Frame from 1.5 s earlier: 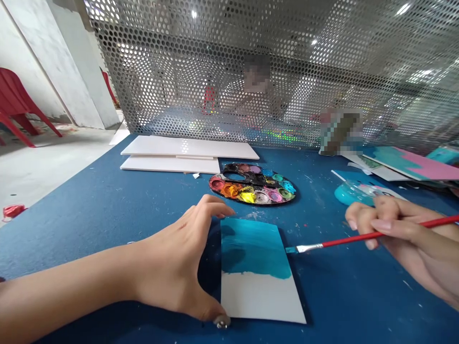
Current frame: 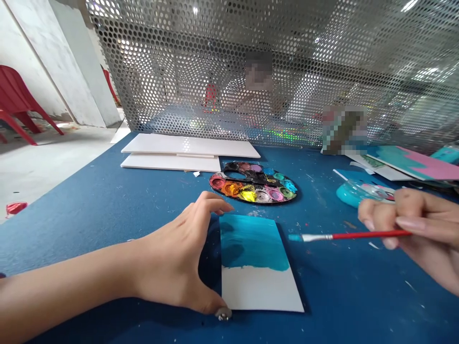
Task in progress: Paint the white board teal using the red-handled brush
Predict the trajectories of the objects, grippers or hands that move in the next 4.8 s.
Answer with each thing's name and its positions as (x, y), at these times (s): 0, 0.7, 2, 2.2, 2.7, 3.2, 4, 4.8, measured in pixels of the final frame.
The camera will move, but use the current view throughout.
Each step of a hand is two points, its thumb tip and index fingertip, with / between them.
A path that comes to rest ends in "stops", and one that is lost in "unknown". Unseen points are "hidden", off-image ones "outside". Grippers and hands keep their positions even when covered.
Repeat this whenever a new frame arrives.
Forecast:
red-handled paintbrush: hidden (330, 248) (346, 232) (321, 243) (338, 253) (352, 241) (358, 240) (323, 228)

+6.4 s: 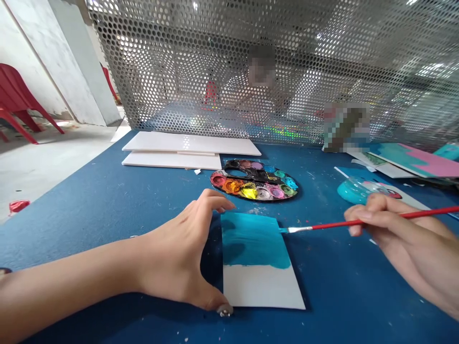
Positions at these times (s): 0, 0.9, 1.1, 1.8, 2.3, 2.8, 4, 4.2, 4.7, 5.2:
red-handled paintbrush: (362, 222) (357, 213) (345, 204) (361, 210) (318, 203) (349, 211) (316, 201) (308, 203) stops
left hand: (220, 309)/(229, 214) (228, 315)/(231, 214) (228, 312)/(231, 215) (225, 311)/(233, 215) (231, 317)/(233, 216) (227, 317)/(233, 216) (232, 316)/(234, 214) (231, 316)/(235, 214) (227, 324)/(235, 216) (229, 325)/(234, 214)
right hand: (350, 206)/(367, 226) (340, 204)/(355, 217) (332, 195)/(344, 205) (352, 198)/(365, 210) (301, 202)/(299, 210) (338, 207)/(339, 212) (298, 200)/(300, 210) (287, 201)/(289, 210) unknown

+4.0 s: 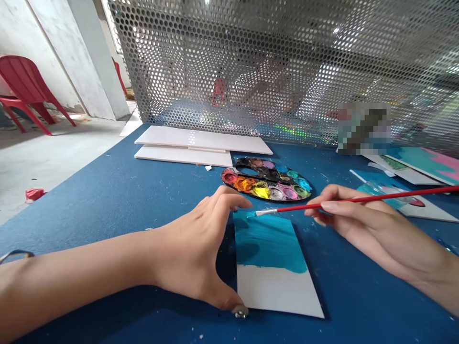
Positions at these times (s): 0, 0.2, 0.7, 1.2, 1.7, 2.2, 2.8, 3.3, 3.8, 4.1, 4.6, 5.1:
red-handled paintbrush: (337, 203) (328, 204) (327, 206) (327, 207) (372, 221) (390, 227) (394, 226) (399, 234) (401, 239) (383, 235) (390, 239) (394, 245)
left hand: (243, 314)/(248, 212) (242, 314)/(249, 211) (239, 321)/(249, 213) (241, 323)/(248, 211) (235, 311)/(246, 211) (235, 307)/(246, 211) (234, 306)/(246, 209) (229, 306)/(244, 211) (239, 309)/(244, 211) (239, 306)/(244, 209) (239, 309)/(243, 211) (238, 305)/(242, 210)
right hand: (316, 201)/(318, 211) (304, 201)/(305, 210) unknown

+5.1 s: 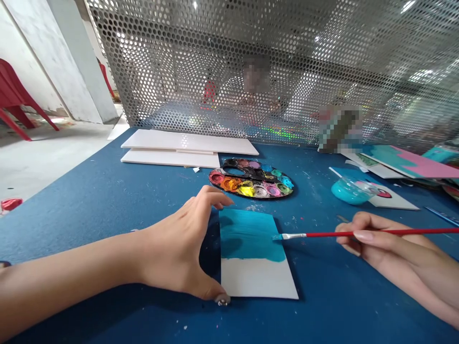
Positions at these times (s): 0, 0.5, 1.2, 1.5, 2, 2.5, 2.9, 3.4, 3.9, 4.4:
red-handled paintbrush: (360, 233) (370, 233) (376, 230) (338, 224) (320, 229) (328, 233) (342, 238) (363, 246) (363, 233) (317, 223)
left hand: (225, 299)/(227, 210) (229, 291)/(227, 205) (224, 286)/(224, 206) (227, 290)/(226, 207) (231, 290)/(229, 205) (228, 293)/(228, 205) (227, 290)/(227, 206) (223, 288)/(225, 206) (227, 292)/(227, 206) (232, 297)/(230, 208)
right hand: (349, 231)/(355, 234) (364, 223)/(379, 233) (367, 220)/(384, 233) (314, 217)/(329, 234) (291, 226)/(304, 241) (299, 229)/(312, 246) (319, 231)/(333, 247) (352, 238)/(369, 254) (358, 217)/(374, 233) (294, 214)/(313, 234)

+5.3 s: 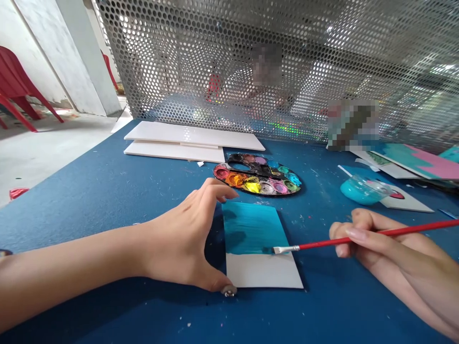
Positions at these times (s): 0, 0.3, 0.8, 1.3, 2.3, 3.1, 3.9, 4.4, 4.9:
red-handled paintbrush: (357, 239) (379, 248) (340, 230) (332, 234) (363, 220) (381, 226) (374, 226) (381, 225) (379, 222)
small white board partly painted teal: (259, 244) (258, 243) (259, 244) (259, 244) (258, 244) (256, 234) (254, 233) (255, 234) (256, 237)
left hand: (234, 289)/(235, 202) (232, 290)/(233, 202) (232, 293)/(233, 202) (233, 291)/(233, 201) (227, 287)/(233, 202) (220, 266)/(230, 195) (223, 263)/(231, 194) (223, 263)/(232, 195) (223, 266)/(232, 196)
right hand: (337, 224)/(360, 245) (379, 228)/(406, 251) (323, 223)/(334, 235) (306, 228)/(314, 242) (355, 216)/(353, 216) (364, 220)/(375, 228) (354, 219)/(369, 231) (356, 216)/(371, 228) (354, 213)/(371, 225)

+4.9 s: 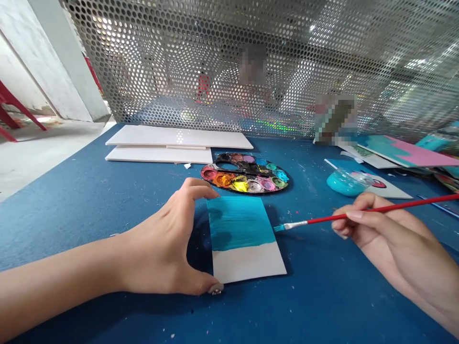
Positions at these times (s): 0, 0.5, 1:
red-handled paintbrush: (360, 214) (359, 211) (435, 159)
small white board partly painted teal: (244, 238) (244, 239) (235, 230)
left hand: (213, 271)/(218, 199) (216, 279)/(217, 201) (206, 268)/(209, 196)
right hand: (336, 207)/(353, 218) (340, 205)/(354, 216) outside

